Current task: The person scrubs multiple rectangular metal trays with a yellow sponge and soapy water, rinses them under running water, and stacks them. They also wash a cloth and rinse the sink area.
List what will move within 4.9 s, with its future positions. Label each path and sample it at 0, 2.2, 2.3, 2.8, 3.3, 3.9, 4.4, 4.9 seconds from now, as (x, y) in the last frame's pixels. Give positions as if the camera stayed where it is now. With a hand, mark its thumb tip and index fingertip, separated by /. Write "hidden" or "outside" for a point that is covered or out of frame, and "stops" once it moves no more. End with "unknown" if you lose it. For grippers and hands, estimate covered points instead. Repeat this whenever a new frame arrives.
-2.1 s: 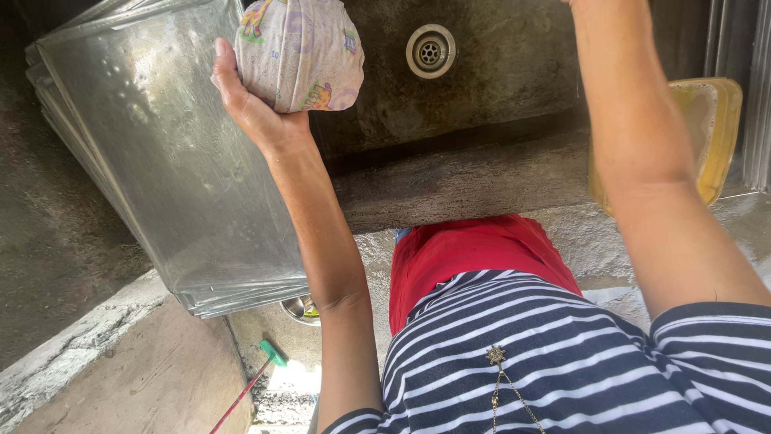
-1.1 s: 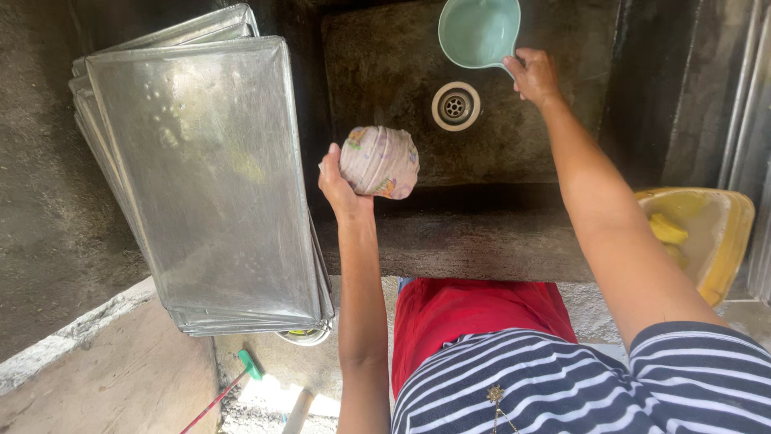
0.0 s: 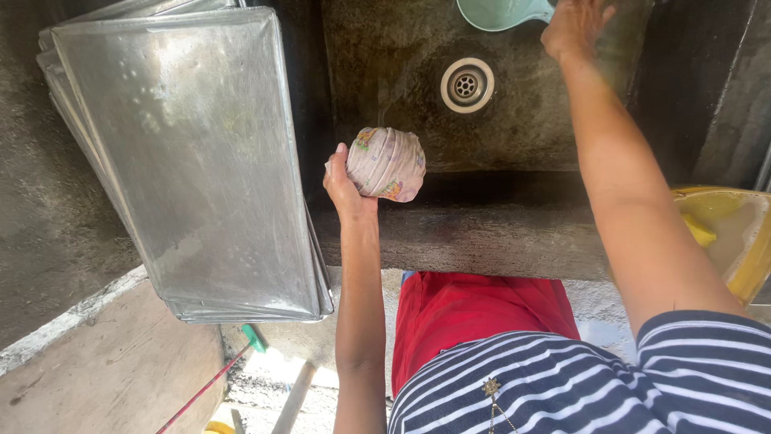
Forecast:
bundled floral cloth: (387, 164) (166, 339) (166, 339) (166, 339) (166, 339) (166, 339) (166, 339) hidden
mint green water dipper: (496, 10) outside stops
small stack of metal trays: (187, 163) (213, 183) (224, 191) (244, 210) (248, 221) (262, 213) (250, 244) (348, 182)
left hand: (339, 146)/(345, 151) (232, 267)/(193, 271) (237, 266)/(201, 266) (224, 291)/(202, 290) (234, 301)/(229, 289) (245, 303)/(244, 294) (222, 324)/(209, 309) (189, 227)/(173, 177)
right hand: (549, 24)/outside (198, 31)/outside (224, 47)/outside (294, 82)/(297, 42) (264, 120)/(263, 79) (308, 78)/(326, 61) (298, 147)/(320, 114) (518, 116)/(537, 117)

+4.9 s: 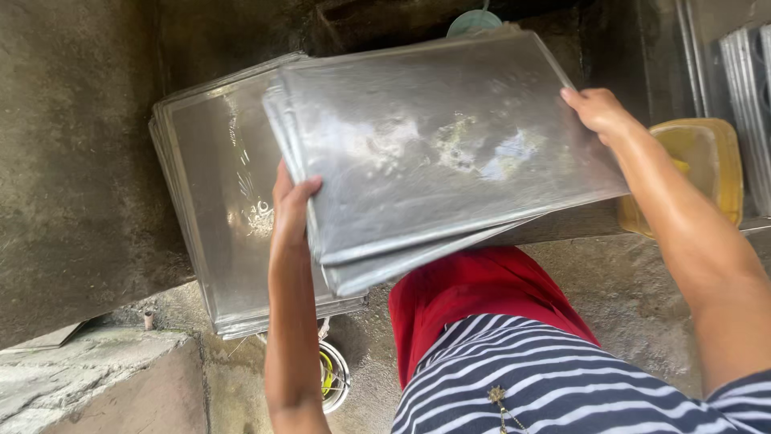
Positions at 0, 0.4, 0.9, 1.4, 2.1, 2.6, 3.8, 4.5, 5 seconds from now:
mint green water dipper: (475, 23) (475, 23) (475, 23) (475, 23) outside (479, 10) (465, 61) stops
small stack of metal trays: (446, 145) (473, 110) (460, 115) (455, 119) (461, 130) (462, 91) (457, 129) stops
yellow plastic tub: (693, 171) (693, 171) (693, 171) (693, 171) (693, 171) (693, 171) (633, 197) (510, 213) (506, 209)
yellow sponge: (681, 166) (681, 166) (681, 166) (681, 166) (681, 166) (681, 166) (681, 166) (681, 166) (500, 175)
left hand: (317, 182)/(300, 147) (342, 105)/(345, 107) (361, 140)/(347, 142) (382, 129)/(356, 132) (382, 125)/(368, 145) (392, 113)/(377, 109) (473, 198)/(482, 180) (453, 207)/(450, 184) (456, 228)/(446, 190)
right hand: (562, 91)/(568, 102) (565, 85)/(567, 97) (546, 80)/(556, 88) (524, 95)/(550, 91) (508, 43)/(505, 39) (506, 61)/(505, 53) (572, 198)/(573, 184) (451, 222)/(451, 211) (507, 223)/(508, 201)

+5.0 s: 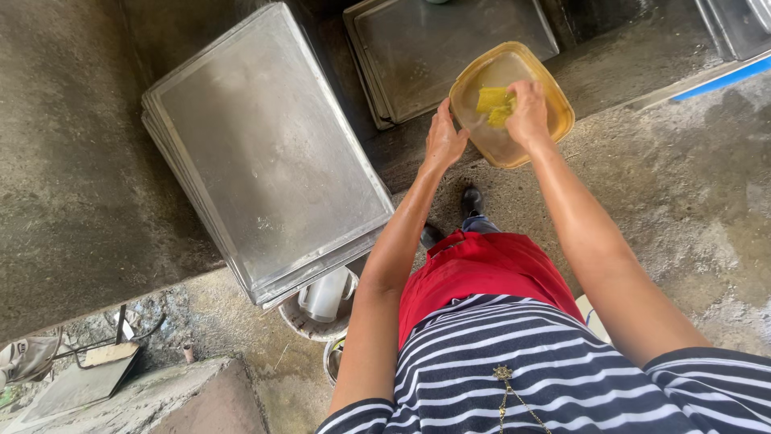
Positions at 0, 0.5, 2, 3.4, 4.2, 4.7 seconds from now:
yellow plastic tub: (511, 104) (513, 105) (539, 86) stops
yellow sponge: (494, 101) (495, 106) (456, 68) (306, 75) (419, 94) (411, 143)
rectangular metal tray: (267, 151) (267, 151) (267, 151) (307, 136) (321, 153) (338, 157)
left hand: (467, 133)/(445, 99) (467, 130)/(447, 97) (243, 222)/(215, 224) (249, 215)/(219, 215) (251, 228)/(238, 224) (250, 222)/(233, 215)
right hand: (516, 115)/(510, 93) (510, 123)/(510, 104) (436, 85)/(422, 78) (240, 124)/(220, 106) (336, 164)/(332, 153) (359, 216)/(348, 197)

